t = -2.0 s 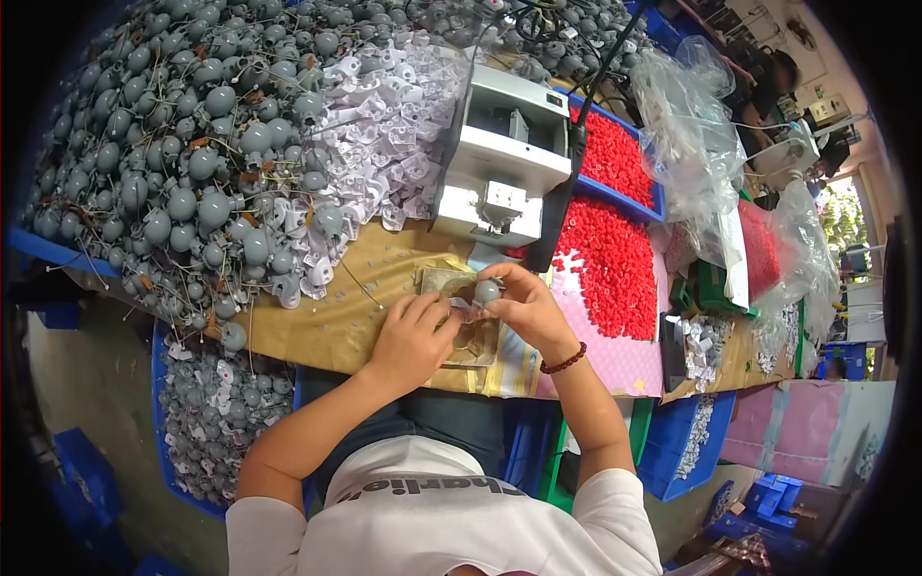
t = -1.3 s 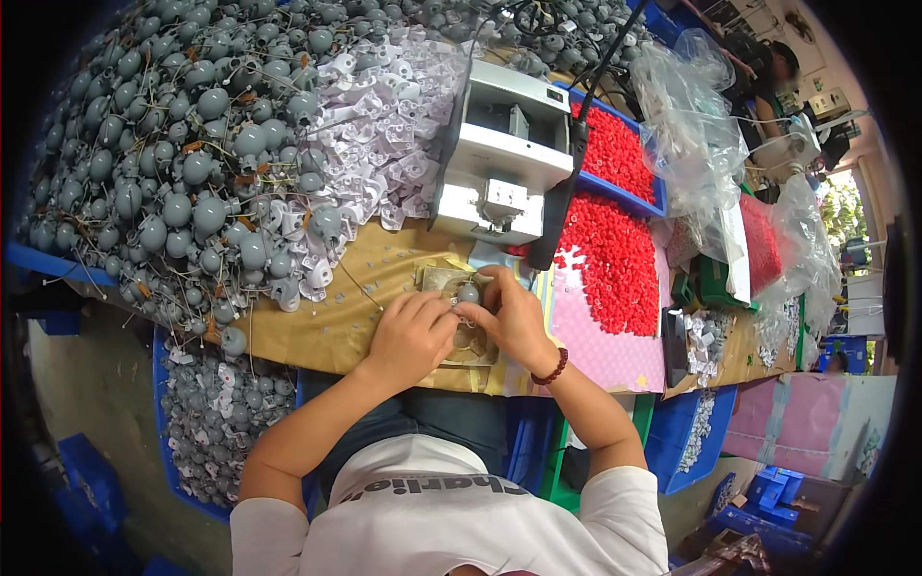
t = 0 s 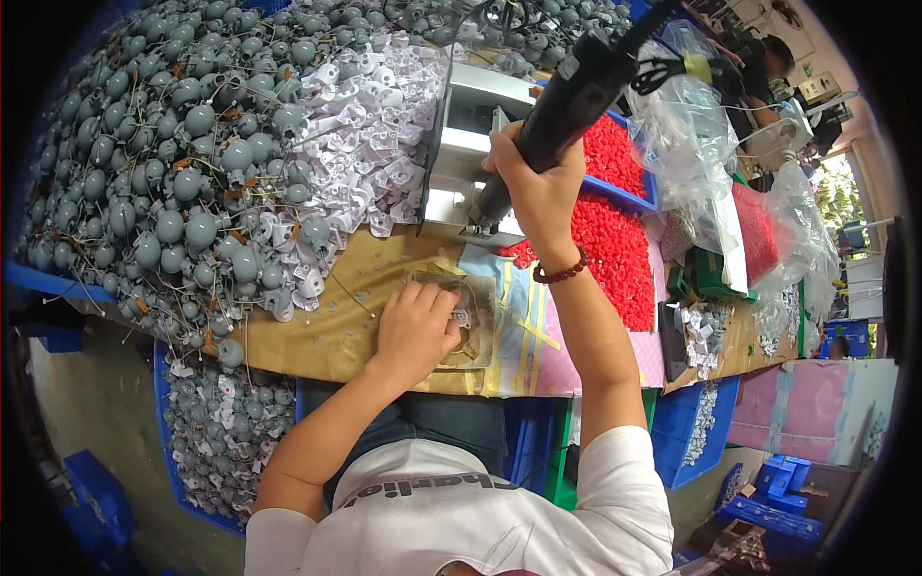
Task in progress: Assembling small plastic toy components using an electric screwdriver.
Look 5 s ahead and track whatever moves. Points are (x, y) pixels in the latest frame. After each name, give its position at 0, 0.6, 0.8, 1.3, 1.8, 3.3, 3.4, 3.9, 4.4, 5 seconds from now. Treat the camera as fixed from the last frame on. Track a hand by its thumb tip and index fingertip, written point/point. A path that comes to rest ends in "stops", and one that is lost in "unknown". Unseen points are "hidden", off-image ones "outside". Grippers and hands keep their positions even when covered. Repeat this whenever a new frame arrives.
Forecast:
black electric screwdriver: (552, 130) (540, 243) (546, 252) (546, 293) (539, 262) (547, 197) stops
grey plastic ball with cord: hidden hidden hidden hidden hidden (227, 418) (225, 442) hidden hidden hidden
left hand: (450, 325)/(455, 301) (452, 324)/(445, 307) (450, 324)/(453, 300) (449, 327)/(452, 303) (455, 320)/(451, 292) (234, 440)/(221, 417) (235, 458)/(226, 445) (214, 382)/(209, 366) (394, 233)/(393, 225) (390, 326)/(393, 312)
right hand: (490, 140)/(529, 92) (464, 274)/(487, 247) (467, 279)/(498, 229) (464, 302)/(477, 282) (470, 285)/(475, 279) (559, 265)/(546, 260) (560, 267)/(548, 264) (577, 266)/(575, 248) (572, 268)/(568, 260) (566, 277)/(563, 267)

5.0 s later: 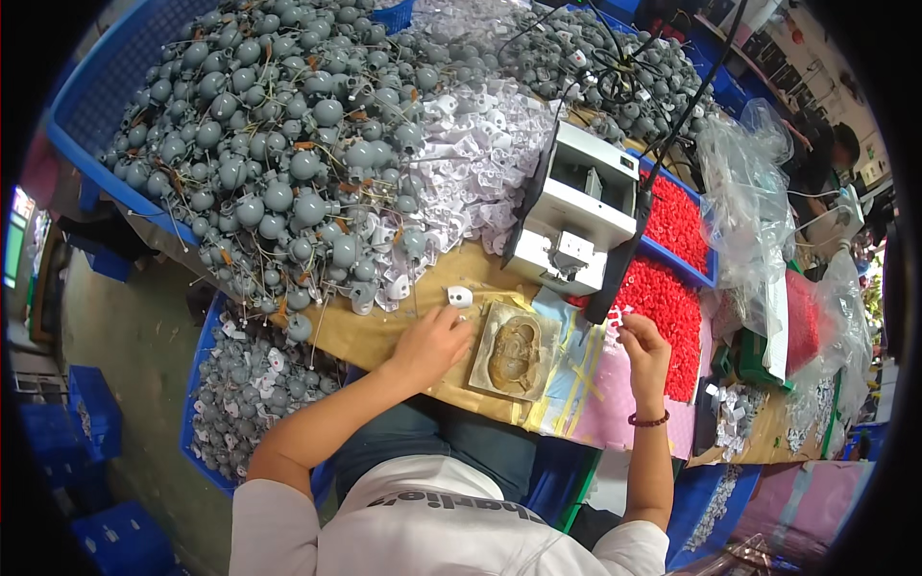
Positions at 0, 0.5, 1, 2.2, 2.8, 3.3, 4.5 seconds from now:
grey plastic ball with cord: hidden hidden hidden (508, 304) (477, 395) (472, 385) hidden
left hand: (457, 344)/(463, 332) (509, 359)/(522, 353) (415, 108)/(407, 99) (510, 350)/(518, 288) (486, 403)/(493, 377) (484, 351)/(478, 315) (476, 366)/(497, 343)
right hand: (623, 335)/(622, 325) (559, 348)/(561, 341) (512, 359)/(516, 354) (532, 324)/(521, 290) (528, 372)/(523, 356) (524, 377)/(513, 348) (508, 368)/(510, 356)

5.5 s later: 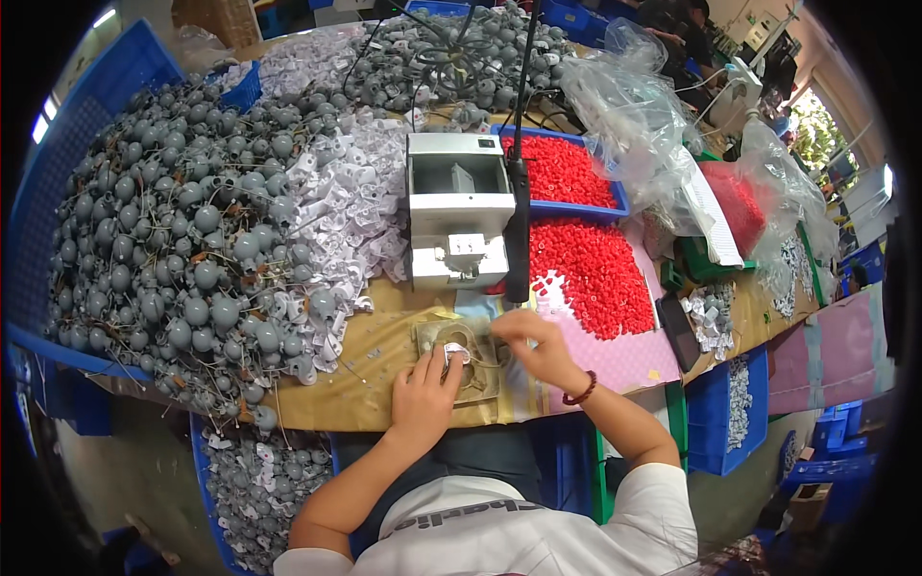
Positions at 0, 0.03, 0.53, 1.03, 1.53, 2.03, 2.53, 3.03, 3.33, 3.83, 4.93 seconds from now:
black electric screwdriver: (517, 230) (517, 230) (517, 230) (517, 230) (517, 230) (517, 230) (571, 209) (500, 170) (495, 213) (509, 281) (530, 252)
grey plastic ball with cord: hidden hidden (520, 343) (471, 340) (458, 339) (460, 341) (462, 344) hidden hidden hidden (457, 339)
left hand: (446, 384)/(457, 355) (447, 383)/(457, 354) (445, 380)/(453, 354) (444, 381)/(451, 359) (450, 377)/(452, 357) (456, 361)/(457, 339) (458, 360)/(455, 340) (459, 361)/(453, 341) (458, 363)/(452, 341) (458, 360)/(452, 340) (455, 358)/(446, 332)
right hand: (501, 354)/(487, 338) (510, 348)/(498, 331) (513, 353)/(512, 335) (476, 349)/(466, 322) (466, 353)/(460, 320) (515, 248)/(533, 219) (516, 218)/(552, 165) (453, 176)/(471, 155) (450, 244)/(465, 197) (455, 314)/(463, 305) (489, 275)/(501, 257)

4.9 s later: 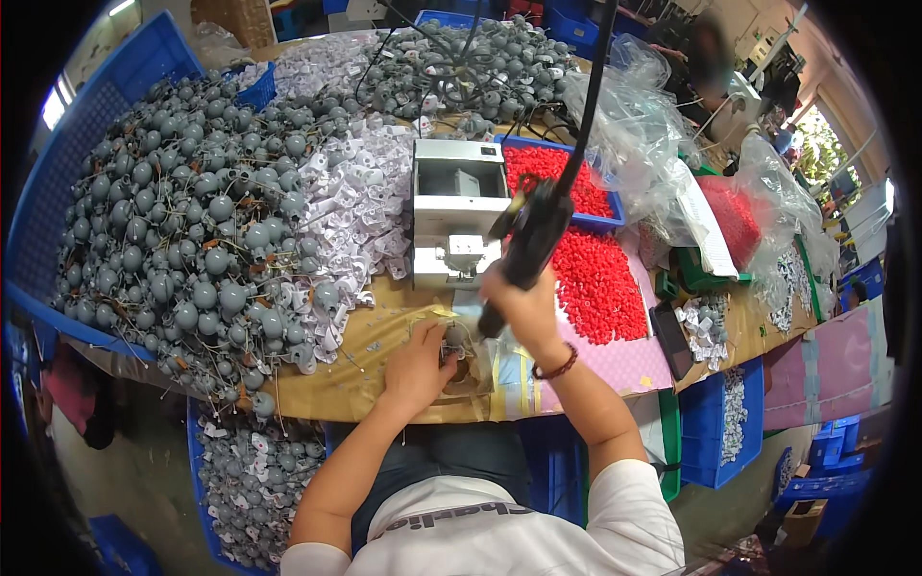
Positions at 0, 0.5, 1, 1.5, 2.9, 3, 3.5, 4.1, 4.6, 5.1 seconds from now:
black electric screwdriver: (526, 256) (513, 233) stops
grey plastic ball with cord: (454, 338) (462, 348) (394, 438) hidden hidden hidden hidden hidden hidden hidden
grey plastic ball with cord: hidden hidden hidden hidden hidden hidden hidden (437, 263) (431, 387) (447, 395)
small red plastic piece: hidden hidden hidden (549, 290) hidden hidden hidden (450, 351) (450, 351) hidden
left hand: (452, 357)/(444, 332) (453, 364)/(452, 341) (385, 452)/(386, 430) (364, 363)/(366, 346) (454, 364)/(455, 340) (452, 365)/(451, 340) (275, 255)/(255, 219) (421, 303)/(428, 228) (439, 398)/(432, 370) (447, 408)/(453, 384)
right hand: (486, 276)/(497, 260) (464, 326)/(463, 318) (510, 299)/(500, 299) (557, 291)/(552, 290) (473, 346)/(471, 340) (462, 355)/(460, 350) (462, 361)/(456, 354) (509, 312)/(530, 266) (474, 362)/(467, 354) (473, 370)/(461, 356)

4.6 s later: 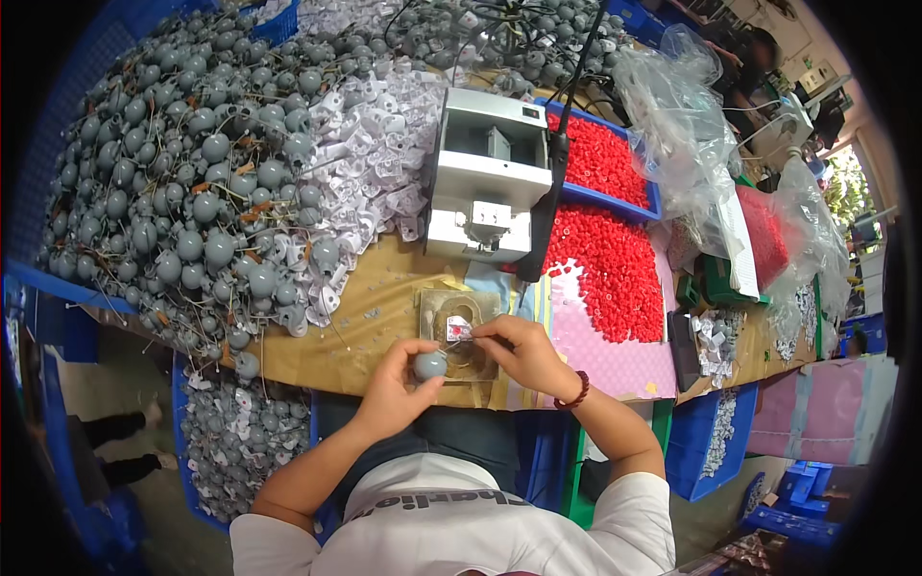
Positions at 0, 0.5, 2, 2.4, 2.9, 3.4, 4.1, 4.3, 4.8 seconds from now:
black electric screwdriver: (545, 209) (545, 209) (545, 209) (545, 209) (545, 209) (587, 204) (524, 149) (547, 181) (528, 196)
grey plastic ball with cord: (429, 366) (445, 376) (512, 294) (479, 322) (468, 312) hidden hidden hidden (468, 320)
left hand: (437, 379)/(432, 347) (444, 389)/(453, 365) (442, 357)/(456, 334) (442, 356)/(453, 336) (454, 339)/(456, 317) stops
right hand: (480, 343)/(473, 332) (477, 351)/(466, 334) (508, 311)/(508, 304) (478, 339)/(472, 309) (471, 322)/(471, 285) (560, 213)/(597, 188) (475, 175)/(504, 142) (476, 199)/(509, 166) (467, 227)/(493, 188)

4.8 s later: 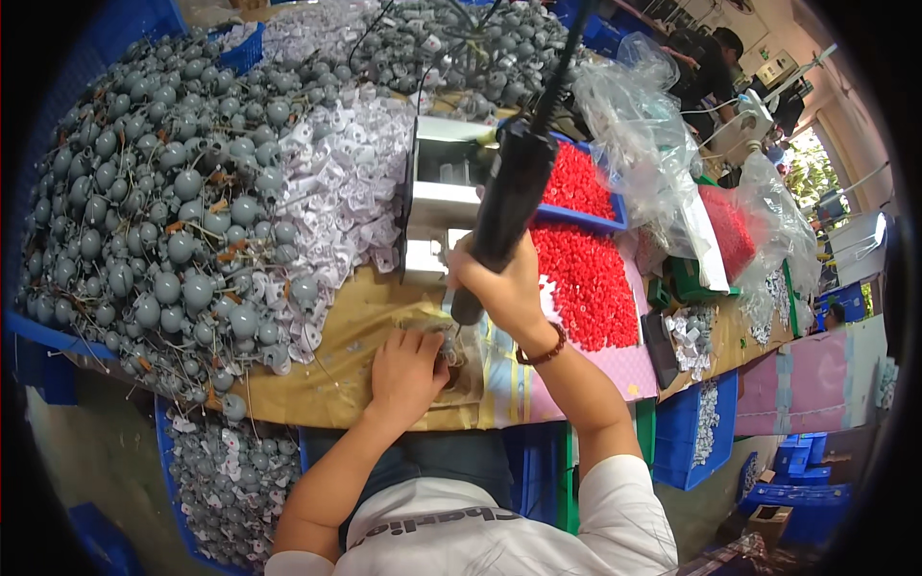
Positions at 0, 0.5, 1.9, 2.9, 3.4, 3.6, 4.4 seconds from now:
black electric screwdriver: (504, 223) (519, 279) (526, 304) (517, 236) stops
grey plastic ball with cord: (449, 346) hidden hidden (450, 347) (448, 345) (414, 423) hidden
left hand: (439, 364)/(437, 342) (441, 364)/(434, 344) (439, 363)/(438, 339) (439, 368)/(440, 342) (440, 369)/(437, 344) (408, 444)/(404, 416) (259, 528)/(250, 518)
right hand: (446, 258)/(469, 217) (451, 314)/(457, 304) (453, 337)/(460, 330) (457, 330)/(455, 325) (458, 308)/(452, 304) (466, 343)/(455, 337) (549, 291)/(540, 289)

